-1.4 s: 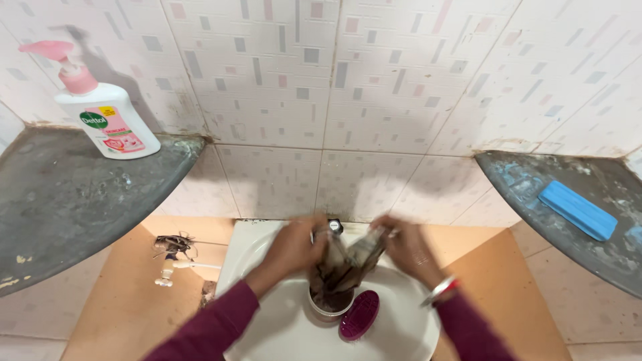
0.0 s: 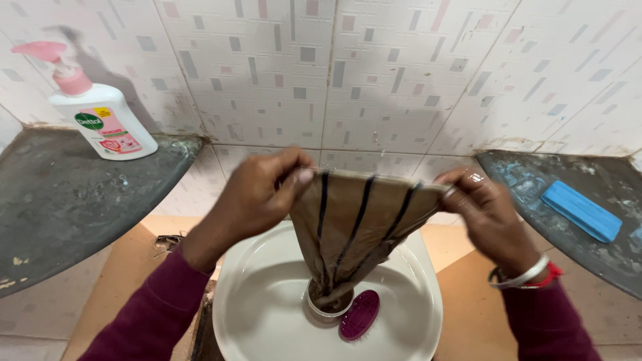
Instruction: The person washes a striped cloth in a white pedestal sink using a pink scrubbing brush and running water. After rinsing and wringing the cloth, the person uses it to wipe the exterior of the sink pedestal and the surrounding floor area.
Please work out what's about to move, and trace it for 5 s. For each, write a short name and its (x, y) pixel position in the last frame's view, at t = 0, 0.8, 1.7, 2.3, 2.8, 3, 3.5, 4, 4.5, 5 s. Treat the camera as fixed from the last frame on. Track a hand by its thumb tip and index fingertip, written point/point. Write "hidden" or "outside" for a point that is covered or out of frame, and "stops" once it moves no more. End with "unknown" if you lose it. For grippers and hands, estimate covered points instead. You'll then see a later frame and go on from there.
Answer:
brown striped cloth: (351, 223) (359, 184) (370, 150) (330, 258) (331, 245) (334, 242) (334, 233) (335, 259) (337, 266) (332, 287)
left hand: (308, 174)/(307, 177) (342, 118)/(275, 125) (326, 127)/(264, 126) (316, 244)/(302, 245) (330, 295)/(301, 267) (323, 291)/(315, 265) (310, 248)/(309, 240) (329, 230)/(325, 223) (302, 258)/(299, 257) (312, 233)/(308, 233)
right hand: (440, 193)/(431, 192) (480, 119)/(472, 116) (496, 109)/(476, 105) (377, 239)/(370, 240) (340, 293)/(345, 260) (342, 285)/(343, 266) (393, 245)/(389, 244) (346, 269)/(342, 260) (379, 261)/(372, 255) (364, 242)/(361, 238)

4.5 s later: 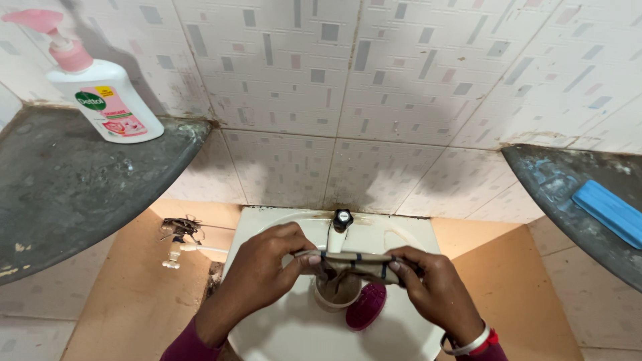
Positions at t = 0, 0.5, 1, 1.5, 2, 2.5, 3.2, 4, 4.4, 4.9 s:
brown striped cloth: (351, 268) (341, 286) (341, 294) (345, 303) (302, 309) (265, 306) (226, 271) (226, 237) (227, 234) (227, 229)
left hand: (317, 258)/(313, 256) (324, 230)/(320, 229) (307, 342)/(312, 318) (331, 309)/(341, 300) (275, 291)/(268, 278) (248, 299)/(264, 287) (230, 280)/(227, 266) (206, 250)/(220, 226) (212, 251)/(220, 230) (212, 243)/(223, 229)
right hand: (394, 264)/(386, 257) (376, 242)/(373, 238) (378, 339)/(366, 314) (351, 319)/(360, 281) (296, 295)/(299, 295) (269, 294)/(257, 261) (228, 291)/(232, 274) (228, 255)/(234, 230) (246, 242)/(237, 226) (243, 244)/(233, 228)

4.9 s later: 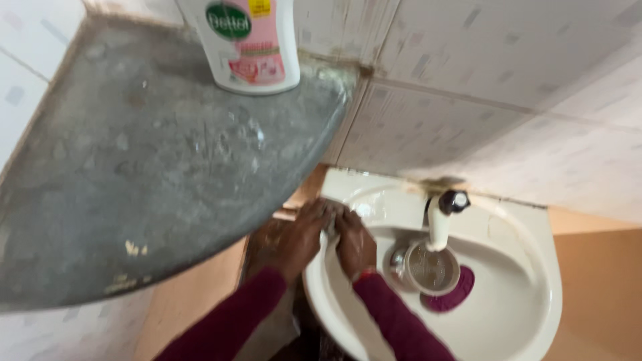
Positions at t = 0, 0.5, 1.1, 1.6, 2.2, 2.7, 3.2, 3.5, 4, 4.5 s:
brown striped cloth: (332, 214) (425, 245) (463, 279) (413, 254) (330, 199) (323, 198) (322, 210) (318, 224) (321, 205) (318, 199)
left hand: (314, 227)/(328, 213) (432, 244)/(429, 230) (465, 284)/(470, 269) (417, 272)/(416, 248) (320, 217)/(329, 187) (320, 204)/(321, 182) (315, 214)/(323, 199) (312, 238)/(320, 218) (313, 211)/(322, 195) (311, 199)/(317, 192)
right hand: (348, 232)/(337, 212) (464, 234)/(420, 217) (471, 259)/(453, 251) (420, 266)/(416, 242) (335, 212)/(337, 183) (329, 205)/(329, 183) (328, 213)/(325, 200) (327, 235)/(322, 220) (329, 209)/(324, 196) (326, 204)/(319, 188)

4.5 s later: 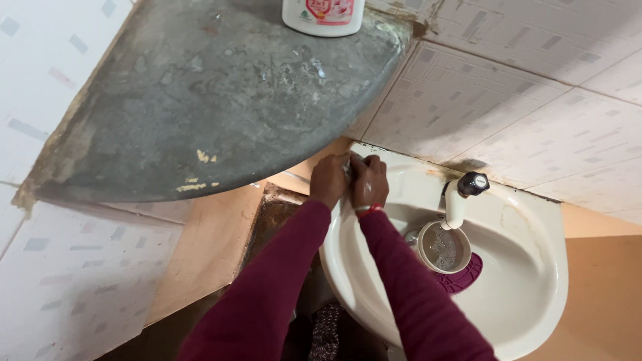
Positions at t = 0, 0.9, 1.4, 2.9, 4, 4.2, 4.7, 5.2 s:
brown striped cloth: (349, 165) (329, 257) (320, 219) (321, 278) (385, 340) (402, 355) outside outside
left hand: (342, 165)/(348, 159) (328, 265)/(330, 247) (323, 230)/(322, 205) (318, 287)/(317, 267) (382, 355)/(385, 337) outside/(392, 346) outside outside/(444, 353)
right hand: (357, 170)/(352, 154) (339, 266)/(333, 249) (338, 224)/(326, 206) (325, 285)/(313, 268) (398, 351)/(391, 333) outside/(407, 355) outside outside/(405, 354)

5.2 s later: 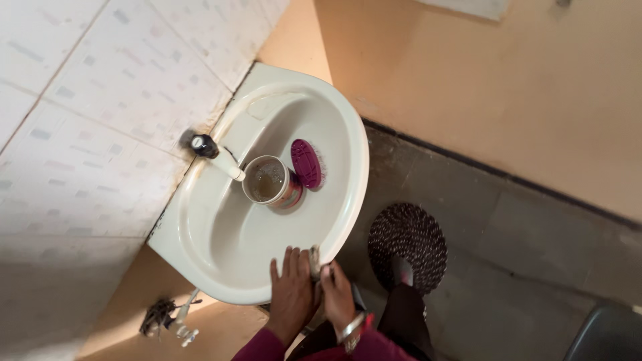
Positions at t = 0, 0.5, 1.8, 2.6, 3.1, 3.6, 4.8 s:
brown striped cloth: (316, 265) (323, 265) (339, 224) (352, 163) (364, 137) (365, 127) (352, 72)
left hand: (319, 281)/(303, 251) (324, 279)/(306, 246) (327, 233)/(320, 221) (354, 181)/(340, 168) (370, 159)/(354, 148) (368, 140)/(343, 123) (354, 94)/(340, 91)
right hand: (325, 267)/(319, 263) (327, 265)/(319, 265) (331, 222)/(360, 208) (344, 159)/(363, 141) (358, 132)/(366, 115) (357, 129)/(367, 106) (344, 75)/(353, 51)

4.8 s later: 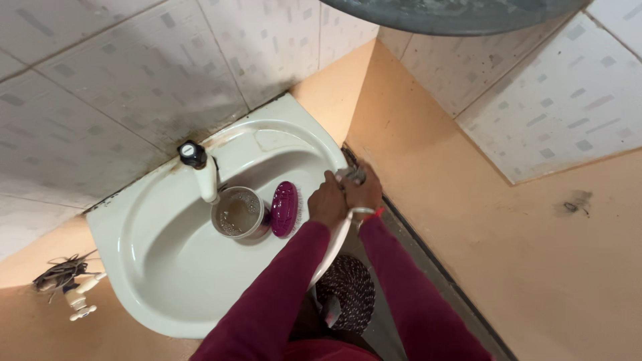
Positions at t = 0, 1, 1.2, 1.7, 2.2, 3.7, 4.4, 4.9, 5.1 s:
brown striped cloth: (350, 175) (347, 155) (338, 125) (345, 121) (347, 119) (273, 94) (272, 108) (239, 117) (266, 129)
left hand: (343, 194)/(334, 185) (346, 161)/(333, 163) (342, 140)/(325, 143) (348, 126)/(322, 104) (348, 125)/(322, 107) (279, 110)/(270, 98) (280, 130)/(279, 123) (240, 130)/(242, 127) (269, 140)/(272, 136)
right hand: (341, 176)/(359, 159) (346, 154)/(349, 140) (335, 128)/(337, 116) (343, 122)/(342, 113) (346, 117)/(341, 108) (275, 92)/(271, 85) (286, 109)/(269, 108) (249, 111)/(234, 109) (283, 121)/(267, 120)

